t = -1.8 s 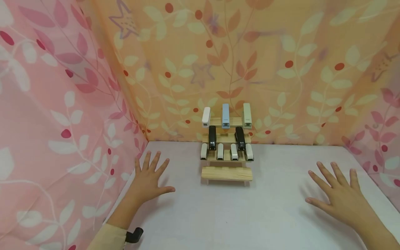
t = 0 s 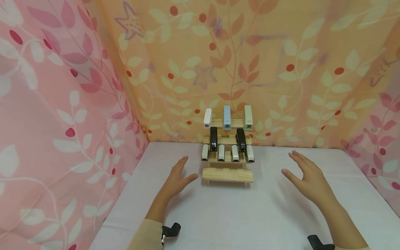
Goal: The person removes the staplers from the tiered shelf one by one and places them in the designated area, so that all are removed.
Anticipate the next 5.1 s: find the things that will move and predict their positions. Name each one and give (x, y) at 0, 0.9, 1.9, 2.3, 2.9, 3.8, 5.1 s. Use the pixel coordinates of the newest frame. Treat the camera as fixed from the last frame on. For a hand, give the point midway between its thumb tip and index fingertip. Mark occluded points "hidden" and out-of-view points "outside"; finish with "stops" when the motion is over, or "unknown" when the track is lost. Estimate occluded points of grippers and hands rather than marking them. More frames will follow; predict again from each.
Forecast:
pale green stapler: (249, 117) (249, 117) (249, 117) (249, 117) (248, 116) (249, 117) (271, 135)
left hand: (191, 167) (201, 170) (205, 173) stops
right hand: (287, 163) (276, 145) (263, 128) (254, 125) (248, 122) (251, 126) (277, 146)

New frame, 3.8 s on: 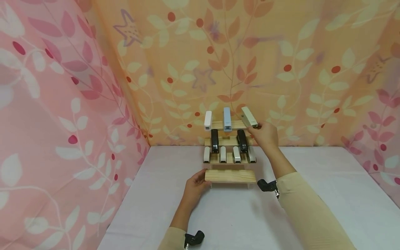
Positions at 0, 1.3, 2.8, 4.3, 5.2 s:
pale green stapler: (249, 117) (272, 134) (280, 152) (277, 163) (276, 165)
right hand: (251, 127) (278, 145) (283, 161) (279, 173) (278, 178)

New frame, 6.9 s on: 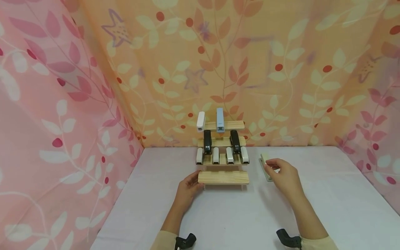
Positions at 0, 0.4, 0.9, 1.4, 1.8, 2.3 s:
right hand: (266, 165) (260, 164) (246, 168) (239, 148) (229, 133) (222, 124)

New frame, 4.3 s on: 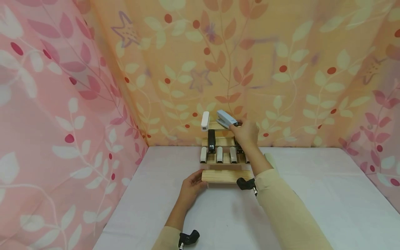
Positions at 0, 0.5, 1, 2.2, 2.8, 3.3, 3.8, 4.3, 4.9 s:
light blue stapler: (227, 119) (232, 121) (245, 126) (281, 147) (287, 149) (291, 152) (292, 157) (291, 162) (290, 165)
right hand: (233, 123) (239, 122) (255, 130) (294, 154) (300, 155) (303, 159) (303, 163) (300, 166) (299, 169)

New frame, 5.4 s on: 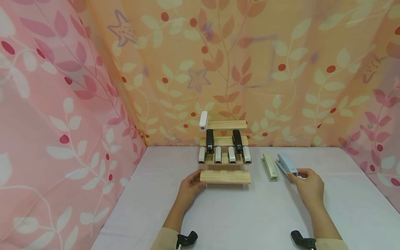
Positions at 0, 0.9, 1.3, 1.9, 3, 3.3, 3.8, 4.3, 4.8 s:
right hand: (294, 173) (291, 178) (291, 179) (292, 180) (291, 165) (284, 162) (268, 146) (234, 127) (207, 123)

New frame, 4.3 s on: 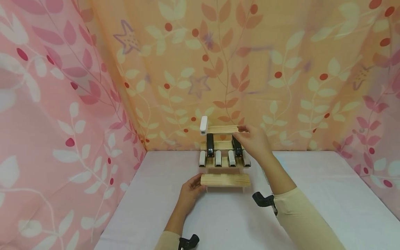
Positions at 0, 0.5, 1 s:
right hand: (235, 130) (208, 126) (200, 133)

